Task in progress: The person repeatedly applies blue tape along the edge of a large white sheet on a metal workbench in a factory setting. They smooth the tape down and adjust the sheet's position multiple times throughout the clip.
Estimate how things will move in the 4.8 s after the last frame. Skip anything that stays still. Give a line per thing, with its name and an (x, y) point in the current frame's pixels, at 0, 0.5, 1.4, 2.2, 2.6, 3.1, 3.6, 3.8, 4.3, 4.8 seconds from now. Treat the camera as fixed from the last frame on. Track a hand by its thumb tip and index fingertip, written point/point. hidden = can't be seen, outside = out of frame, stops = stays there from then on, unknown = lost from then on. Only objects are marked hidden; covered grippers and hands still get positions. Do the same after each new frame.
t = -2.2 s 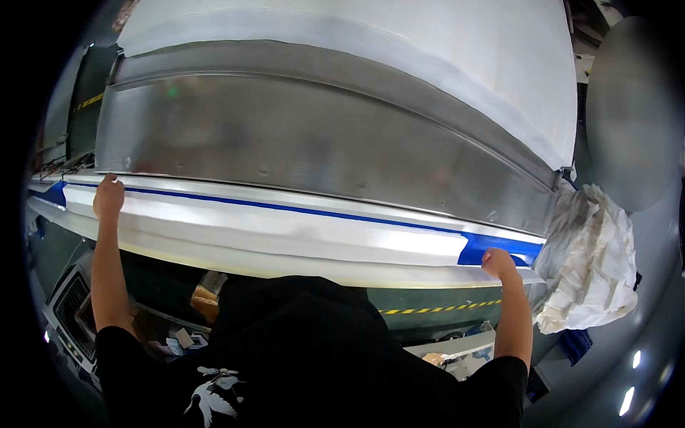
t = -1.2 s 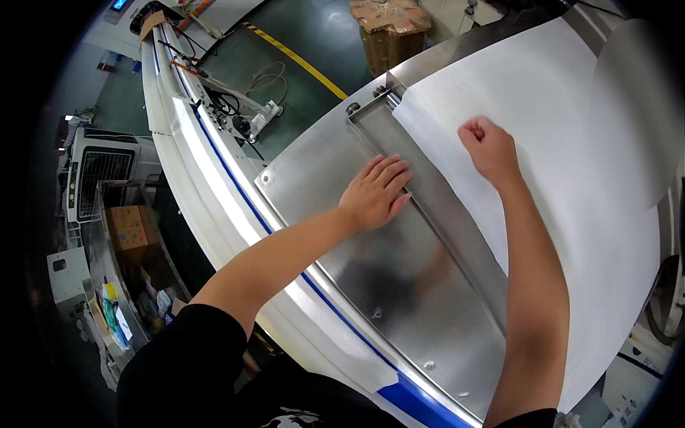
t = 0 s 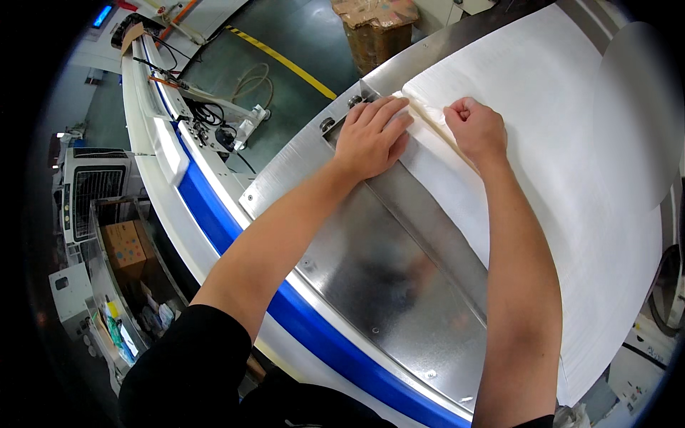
long stack of folded white tissue: (455, 193) (467, 226) (486, 300) (487, 317) (387, 387) (370, 377) (388, 386) (395, 383) (396, 402) (352, 376)
left hand: (401, 135)/(410, 119) (374, 135)/(394, 116) (325, 61)/(329, 56) (272, 112)/(290, 106) (208, 248)/(212, 241) (213, 219)/(210, 211) (249, 227)/(252, 213) (271, 248)/(271, 236) (370, 334)/(377, 327) (370, 332)/(372, 323)
right hand: (449, 111)/(453, 114) (512, 251)/(510, 257) (558, 402)/(560, 398) outside outside outside outside outside outside outside/(442, 426)

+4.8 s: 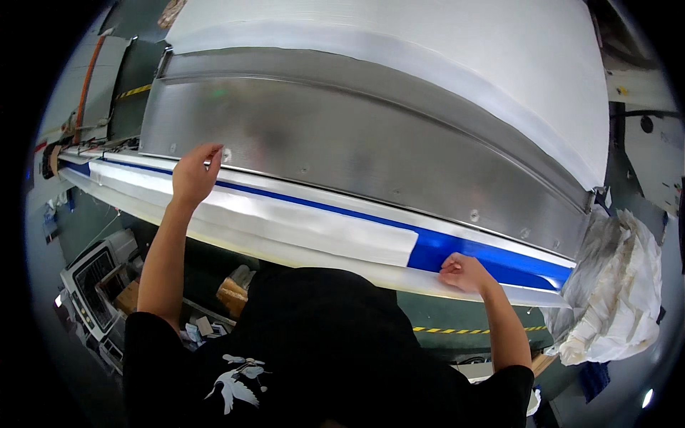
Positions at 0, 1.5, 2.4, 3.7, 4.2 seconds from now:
long stack of folded white tissue: hidden hidden hidden (262, 43) (300, 57)
left hand: (219, 155)/(219, 148) (208, 81)/(203, 69) (190, 43)/(185, 30) (187, 47)/(184, 37) (177, 60)/(180, 44)
right hand: (442, 278)/(445, 268) (201, 19)/(208, 17) (208, 16)/(214, 14) (205, 17)/(211, 16) (304, 28)/(322, 38)

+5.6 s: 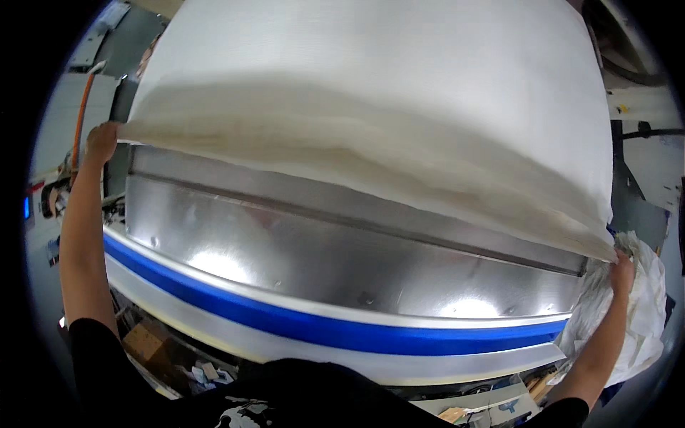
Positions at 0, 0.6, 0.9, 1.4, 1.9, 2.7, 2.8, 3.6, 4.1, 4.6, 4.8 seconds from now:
long stack of folded white tissue: (359, 171) (313, 313) (307, 314) (291, 312) (308, 304) (308, 304) (172, 270) (126, 258) (159, 270) (152, 275) (151, 275)
left hand: (114, 130)/(117, 127) (127, 259)/(129, 257) (146, 266)/(144, 263) (134, 242)/(131, 234) (180, 277)/(178, 269) (276, 337)/(274, 325) (269, 317)/(267, 303) (203, 288)/(203, 275) (244, 311)/(243, 303) stops
right hand: (615, 266)/(616, 251) (563, 350)/(561, 343) (552, 356)/(553, 355) (536, 360)/(541, 354) (502, 355)/(510, 352) (374, 336)/(383, 326) (359, 335)/(367, 325) (302, 315)/(311, 306) (272, 299)/(281, 296) (268, 294)/(278, 293) (269, 292)/(279, 291)

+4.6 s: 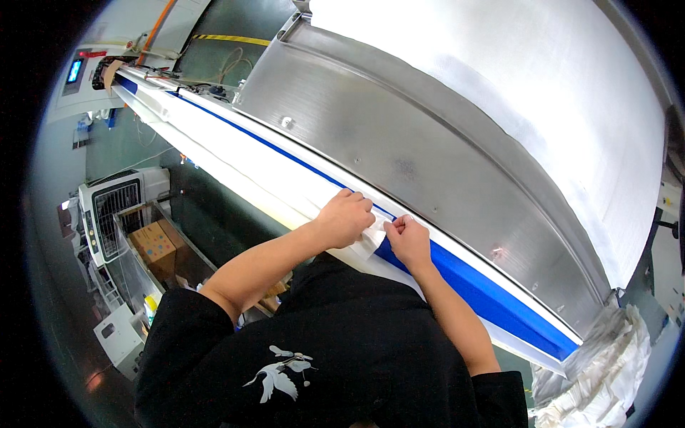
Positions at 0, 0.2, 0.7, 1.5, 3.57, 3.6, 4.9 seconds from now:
long stack of folded white tissue: (252, 163) (251, 163) (250, 163) (249, 162) (74, 144) (74, 144) hidden
left hand: (358, 236)/(361, 226) (358, 233)/(360, 224) (352, 233)/(359, 220) (371, 251)/(385, 239) (402, 291)/(402, 282) (401, 291)/(403, 283) (406, 294)/(409, 289)
right hand: (388, 226)/(394, 228) (389, 224)/(396, 227) (379, 238)/(383, 236) (386, 198)/(358, 224) (426, 308)/(419, 290) (425, 310)/(419, 293) (450, 312)/(448, 305)

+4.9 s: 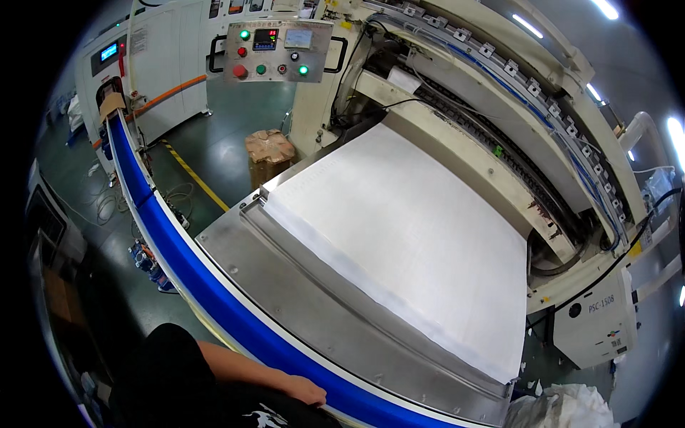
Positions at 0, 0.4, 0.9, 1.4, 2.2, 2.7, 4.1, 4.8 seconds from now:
long stack of folded white tissue: hidden hidden hidden hidden hidden hidden (307, 246) (360, 301)
left hand: (312, 409)/(313, 407) (292, 394)/(302, 391) (231, 398)/(239, 396) (295, 392)/(294, 388) (279, 259)/(278, 249) (280, 255)/(278, 246) (270, 219)/(274, 209) (259, 208)/(259, 207)
right hand: (352, 415)/(348, 411) (348, 421)/(344, 417) (331, 421)/(327, 412) (336, 409)/(325, 399) (303, 304)/(306, 305) (295, 203)/(298, 206) (292, 203)/(295, 206) (460, 341)/(458, 353)

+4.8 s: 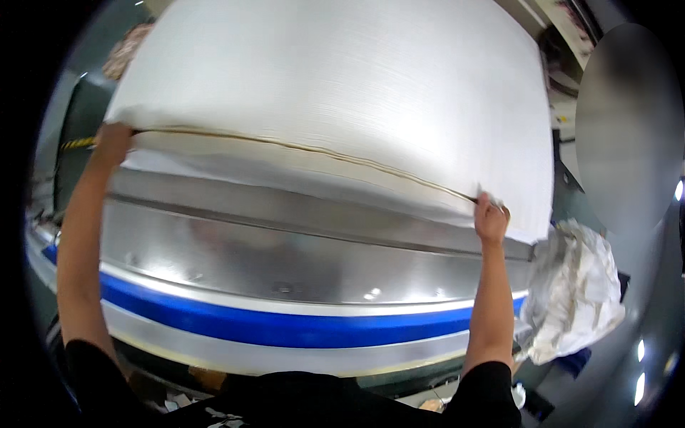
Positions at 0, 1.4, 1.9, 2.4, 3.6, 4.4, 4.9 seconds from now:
long stack of folded white tissue: (305, 174) (318, 303) (295, 333) (305, 339) (163, 330) stops
left hand: (120, 144)/(122, 140) (76, 262)/(83, 250) (114, 301)/(110, 297) (112, 257)/(108, 248) (307, 371)/(309, 364) (295, 362)/(285, 355) (308, 380)/(301, 368)
right hand: (480, 195)/(478, 209) (545, 291)/(542, 284) (514, 323)/(515, 322) (490, 335)/(492, 322) (346, 355)/(344, 348) (327, 356)/(323, 346) (317, 359)/(319, 346)

